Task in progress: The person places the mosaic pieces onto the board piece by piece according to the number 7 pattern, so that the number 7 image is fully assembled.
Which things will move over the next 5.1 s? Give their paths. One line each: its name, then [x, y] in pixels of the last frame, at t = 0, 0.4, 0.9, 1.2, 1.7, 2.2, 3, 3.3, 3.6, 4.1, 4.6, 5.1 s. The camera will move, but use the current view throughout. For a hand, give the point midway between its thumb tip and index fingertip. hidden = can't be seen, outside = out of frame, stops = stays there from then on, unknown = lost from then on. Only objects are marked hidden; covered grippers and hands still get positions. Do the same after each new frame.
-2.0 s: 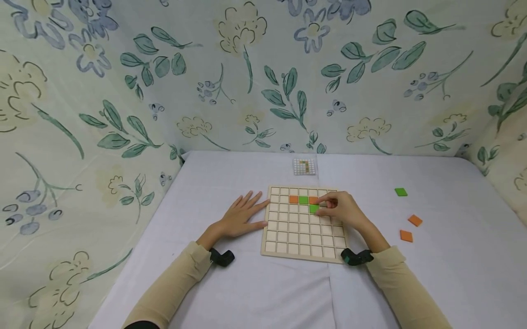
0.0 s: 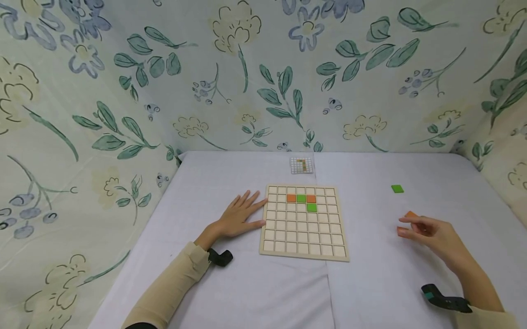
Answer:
orange square mosaic tile: [402, 231] [402, 231] [403, 232] [402, 233] [403, 233] [402, 228] [377, 217] [364, 214] [351, 211] [331, 210] [317, 214] [312, 215]
right hand: [407, 227] [412, 233] [409, 235] [409, 236] [409, 235] [411, 231] [386, 220] [371, 217] [357, 214] [335, 212] [321, 215] [316, 216]

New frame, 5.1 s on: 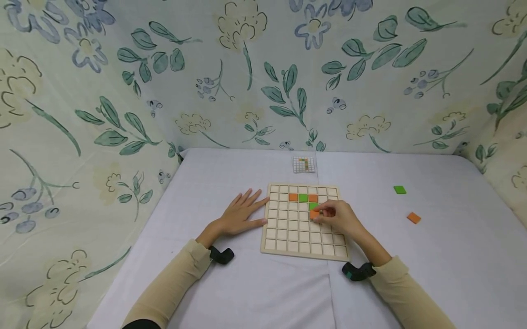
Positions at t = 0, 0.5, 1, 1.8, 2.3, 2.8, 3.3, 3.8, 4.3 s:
right hand: [319, 216] [318, 216] [318, 217] [341, 206] [367, 203] [391, 198] [406, 194] [410, 191] [409, 188]

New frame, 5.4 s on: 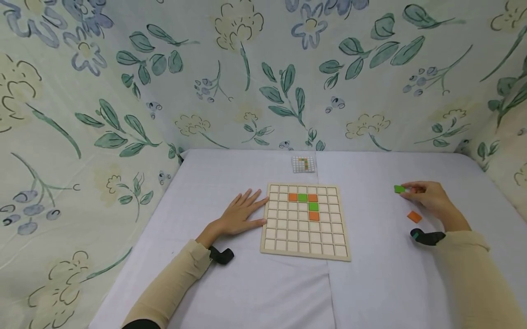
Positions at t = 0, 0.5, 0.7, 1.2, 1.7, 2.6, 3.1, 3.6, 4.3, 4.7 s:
green square mosaic tile: [399, 189] [399, 188] [398, 188] [392, 185] [383, 188] [361, 204] [347, 213] [334, 219] [317, 224] [315, 225]
right hand: [408, 192] [408, 191] [407, 189] [401, 187] [391, 191] [369, 208] [355, 216] [341, 222] [325, 227] [323, 228]

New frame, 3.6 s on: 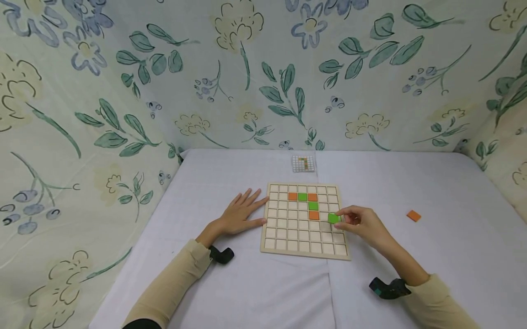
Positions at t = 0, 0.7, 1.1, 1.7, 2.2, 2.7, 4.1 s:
green square mosaic tile: [333, 218] [318, 223] stops
right hand: [340, 221] [325, 226] [323, 227] [322, 227] [321, 226] [332, 221] [407, 210]

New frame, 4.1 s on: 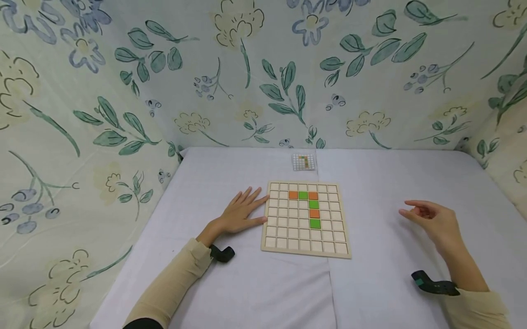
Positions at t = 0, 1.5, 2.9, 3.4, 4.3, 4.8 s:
orange square mosaic tile: hidden [415, 214] [414, 210] [401, 207] [368, 209] [352, 213]
right hand: [408, 209] [424, 215] [421, 212] [407, 209] [373, 211] [357, 216]

